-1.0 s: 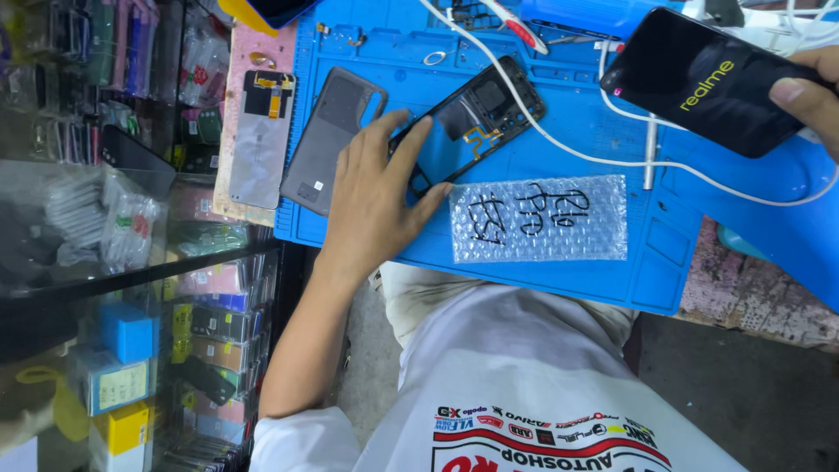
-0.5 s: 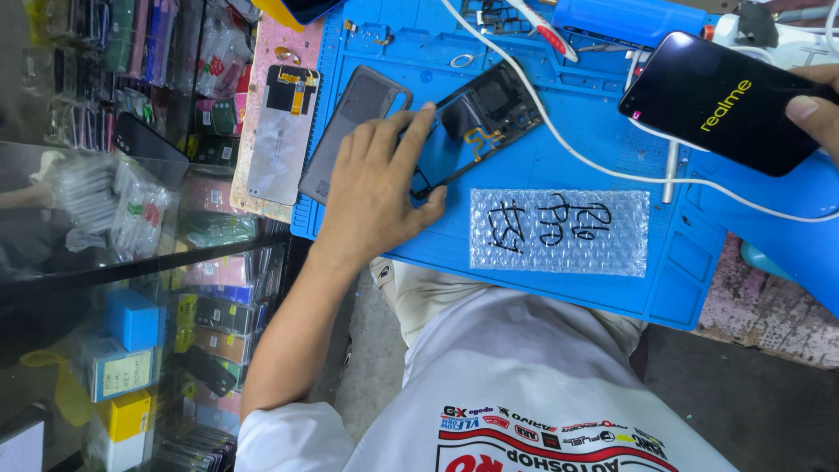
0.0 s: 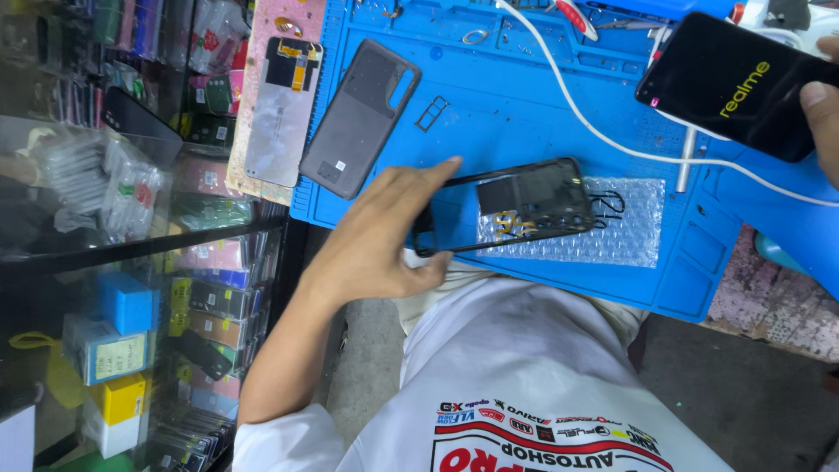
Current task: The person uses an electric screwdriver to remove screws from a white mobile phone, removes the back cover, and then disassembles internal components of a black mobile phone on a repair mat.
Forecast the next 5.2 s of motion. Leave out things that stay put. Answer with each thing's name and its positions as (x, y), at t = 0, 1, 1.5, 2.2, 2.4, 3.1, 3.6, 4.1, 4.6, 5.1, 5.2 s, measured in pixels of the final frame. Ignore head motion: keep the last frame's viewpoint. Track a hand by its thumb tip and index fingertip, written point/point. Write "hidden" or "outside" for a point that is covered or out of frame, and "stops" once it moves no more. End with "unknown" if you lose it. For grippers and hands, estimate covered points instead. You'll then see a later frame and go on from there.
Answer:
black realme smartphone: (741, 87) (766, 100) stops
black phone midframe with orange flex cable: (501, 207) (541, 217) (538, 221) (552, 219) (549, 224) (546, 226) (563, 227) (644, 211) (752, 189) (752, 200) (744, 204)
gray phone back cover: (361, 118) (361, 118) (361, 118) (353, 115) (336, 102) (305, 131) (313, 134) stops
bubble wrap pouch with handwriting: (577, 226) (577, 226) (577, 226) (577, 226) (577, 226) (577, 226) (577, 226) (572, 219) (584, 186) (413, 143) (376, 158)
left hand: (440, 261)/(451, 158) (507, 229)/(518, 166) (542, 188)/(535, 179) (361, 161)/(301, 102) (326, 140)/(305, 97) (284, 133)/(256, 96) (444, 122)/(435, 94) (499, 224)/(510, 174) (498, 176)/(505, 165) (368, 150)/(380, 131) (354, 147)/(358, 137)
right hand: (805, 94)/(812, 58) (591, 266)/(604, 251) (580, 268)/(596, 259) (601, 275)/(614, 270) (600, 276)/(614, 272) (595, 274)/(611, 272) (614, 273)/(636, 274) (699, 268)/(726, 275) (811, 278)/(819, 275) (830, 274)/(813, 257) (820, 267)/(803, 253)

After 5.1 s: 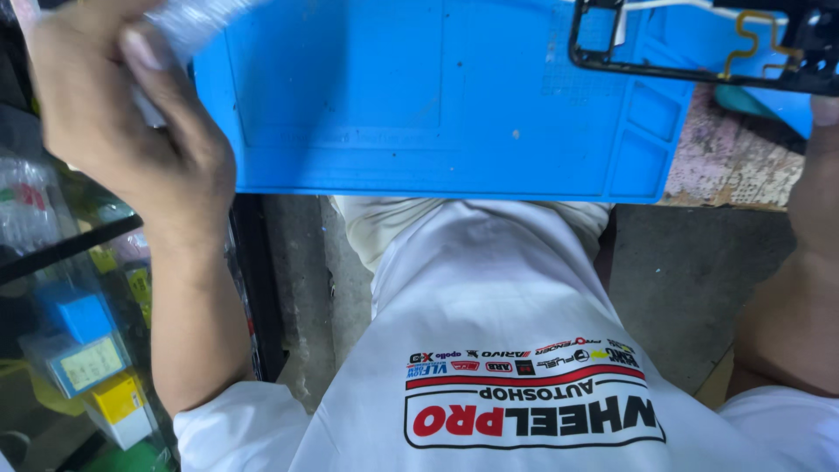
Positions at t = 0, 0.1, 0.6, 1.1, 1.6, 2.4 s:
black phone midframe with orange flex cable: (721, 33) (711, 40) (686, 50) (675, 20) (506, 118) (474, 116)
bubble wrap pouch with handwriting: (197, 24) (137, 52) (169, 38) (195, 27) outside (427, 145)
left hand: (133, 48)/(146, 15) (102, 46)/(115, 31) (71, 68)/(72, 54) (179, 75)/(110, 8) (267, 83)/outside (402, 195)/(357, 161)
right hand: (815, 108)/(796, 92) (803, 103)/(783, 90) (773, 107)/(754, 98) (751, 116)/(747, 106) (578, 170)/(606, 170) (549, 168)/(558, 148)

